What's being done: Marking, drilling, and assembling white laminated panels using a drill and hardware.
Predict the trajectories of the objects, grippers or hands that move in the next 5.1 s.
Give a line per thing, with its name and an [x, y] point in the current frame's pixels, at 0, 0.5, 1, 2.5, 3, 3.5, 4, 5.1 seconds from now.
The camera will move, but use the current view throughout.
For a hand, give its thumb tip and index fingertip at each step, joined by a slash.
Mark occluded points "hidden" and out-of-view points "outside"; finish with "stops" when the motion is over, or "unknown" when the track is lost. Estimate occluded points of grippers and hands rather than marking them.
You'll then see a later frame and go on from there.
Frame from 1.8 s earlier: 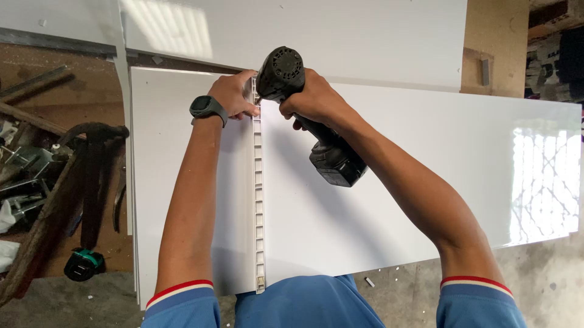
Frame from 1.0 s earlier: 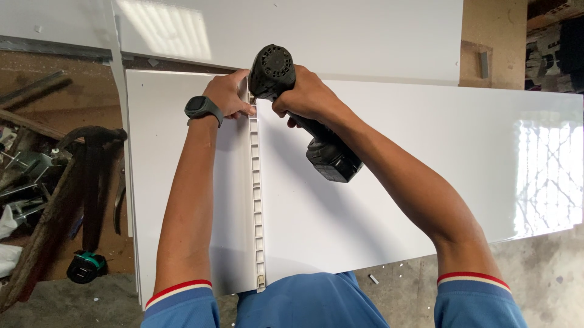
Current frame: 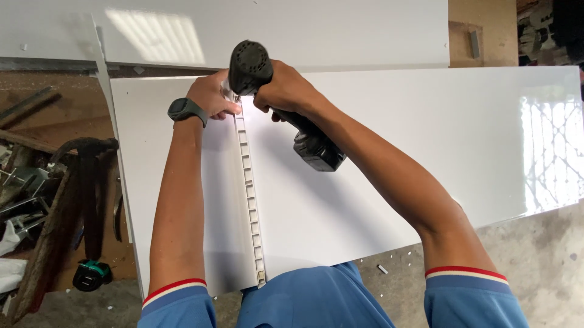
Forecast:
black cordless drill: [272, 93] [269, 95] [274, 95] [268, 98] [268, 95] [268, 97] [266, 98] [298, 104]
left hand: [237, 113]/[236, 75] [239, 111]/[236, 89] [234, 90]/[233, 73] [235, 90]/[235, 73] [234, 77]/[234, 90] [235, 78]/[233, 92] [236, 79]/[233, 92] [231, 74]/[225, 68]
right hand: [264, 105]/[259, 88] [265, 106]/[254, 85] [267, 103]/[262, 89] [266, 108]/[253, 85] [265, 105]/[254, 83] [266, 106]/[253, 83] [264, 106]/[251, 83] [290, 116]/[272, 67]

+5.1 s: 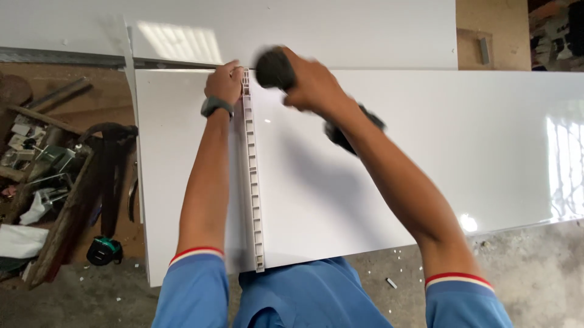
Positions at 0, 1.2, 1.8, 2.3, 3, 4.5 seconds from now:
black cordless drill: [297, 89] [365, 179] [354, 182] [356, 178] [357, 178] [351, 181]
white ribbed panel strip: [253, 169] [85, 184] [113, 177] stops
left hand: [241, 68]/[236, 63] [94, 191]/[85, 199] [112, 164]/[103, 163] [11, 193]/[19, 180] [19, 192]/[22, 178] [29, 186]/[40, 175]
right hand: [289, 100]/[274, 54] [352, 182]/[353, 136] [338, 184]/[359, 139] [339, 183]/[361, 139] [341, 183]/[362, 141] [334, 182]/[355, 141]

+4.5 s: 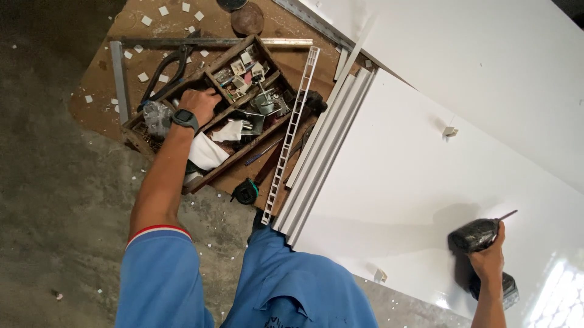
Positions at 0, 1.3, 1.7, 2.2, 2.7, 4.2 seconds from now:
black cordless drill: [479, 251] [478, 251] [480, 251] [479, 252] [481, 252] [523, 301]
left hand: [207, 103]/[218, 97] [203, 106]/[211, 95] [206, 103]/[214, 95] [205, 95]/[199, 100] [199, 99]/[196, 98] [452, 214]/[454, 210]
right hand: [460, 243]/[504, 221] [459, 242]/[504, 220] [460, 242]/[504, 219] [465, 243]/[506, 223] [467, 242]/[508, 223] [506, 308]/[530, 262]

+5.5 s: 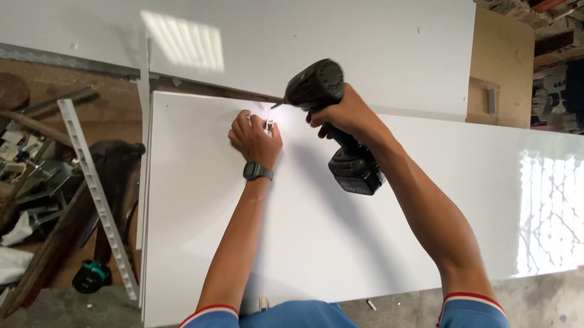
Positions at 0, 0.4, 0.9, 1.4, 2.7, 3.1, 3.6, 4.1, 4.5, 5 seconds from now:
black cordless drill: [327, 111] [319, 109] [315, 108] [315, 112] [313, 117] [317, 113] [314, 109] [351, 102] [351, 213] [333, 228]
small screw: [273, 108] [272, 111] [270, 113] [273, 120] hidden hidden hidden hidden hidden hidden
left hand: [274, 124]/[263, 124] [272, 126]/[264, 124] [273, 125]/[265, 123] [274, 123]/[266, 124] [273, 121]/[261, 111] [276, 125]/[268, 117] [264, 208]/[258, 184] [264, 213]/[258, 193] outside [3, 201]/[5, 200]
right hand: [314, 119]/[313, 107] [308, 117]/[311, 109] [308, 118]/[307, 108] [309, 123]/[304, 108] [308, 125]/[303, 113] [306, 126]/[300, 116] [306, 124]/[297, 113] [336, 115]/[328, 95] [338, 205]/[363, 169] [326, 226]/[342, 189]

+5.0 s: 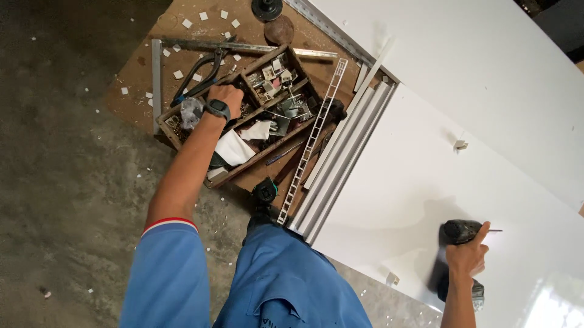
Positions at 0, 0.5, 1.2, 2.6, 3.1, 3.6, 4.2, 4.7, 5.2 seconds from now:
black cordless drill: [463, 250] [459, 248] [459, 248] [475, 308] outside outside outside [458, 325] [451, 320]
small screw: hidden hidden hidden hidden [394, 314] [404, 302] [428, 307] [418, 296] [417, 302]
left hand: [231, 106]/[230, 106] [231, 108]/[225, 103] [232, 103]/[231, 102] [357, 227]/[358, 224] [393, 310]/[394, 311] [410, 299]/[402, 299] [389, 267]/[383, 267] [385, 267]/[382, 265] [384, 266]/[381, 264]
right hand: [453, 245]/[491, 223] [449, 240]/[488, 222] [450, 245]/[489, 222] [462, 298]/[517, 291] outside outside outside/[454, 325] outside/[445, 316] [441, 324]/[443, 307]

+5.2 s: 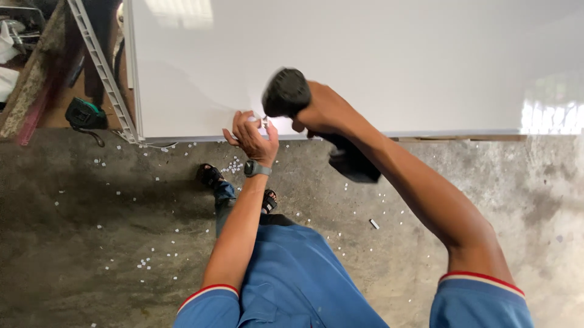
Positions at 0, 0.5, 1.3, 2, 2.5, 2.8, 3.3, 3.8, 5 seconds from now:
black cordless drill: [310, 117] [311, 120] [308, 121] [311, 124] [310, 124] [310, 124] [312, 120] [328, 89] [324, 36]
small screw: [265, 119] [273, 131] [272, 134] hidden hidden hidden hidden hidden hidden
left hand: [267, 123]/[260, 122] [269, 121]/[261, 124] [267, 120]/[260, 123] [268, 119]/[260, 121] [268, 119]/[258, 117] [267, 119]/[259, 119] [269, 118]/[259, 117] [271, 123]/[262, 115] outside
right hand: [300, 126]/[298, 109] [304, 131]/[299, 112] [304, 134]/[294, 112] [301, 135]/[293, 118] [301, 135]/[294, 119] [300, 135]/[293, 120] [302, 133]/[296, 120] [319, 105]/[306, 95] [317, 43]/outside

